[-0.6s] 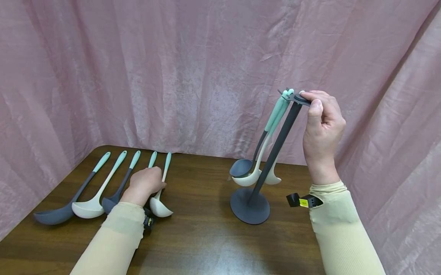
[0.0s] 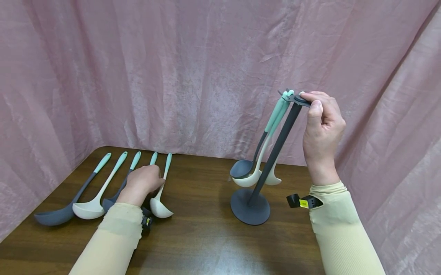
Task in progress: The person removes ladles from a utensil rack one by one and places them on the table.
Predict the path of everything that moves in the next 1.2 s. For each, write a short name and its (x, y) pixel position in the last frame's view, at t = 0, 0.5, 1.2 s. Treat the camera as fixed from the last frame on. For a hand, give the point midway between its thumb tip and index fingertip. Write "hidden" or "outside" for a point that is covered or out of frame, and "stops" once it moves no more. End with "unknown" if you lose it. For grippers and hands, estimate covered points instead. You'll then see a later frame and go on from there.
left hand: (159, 184) (168, 169) (192, 160)

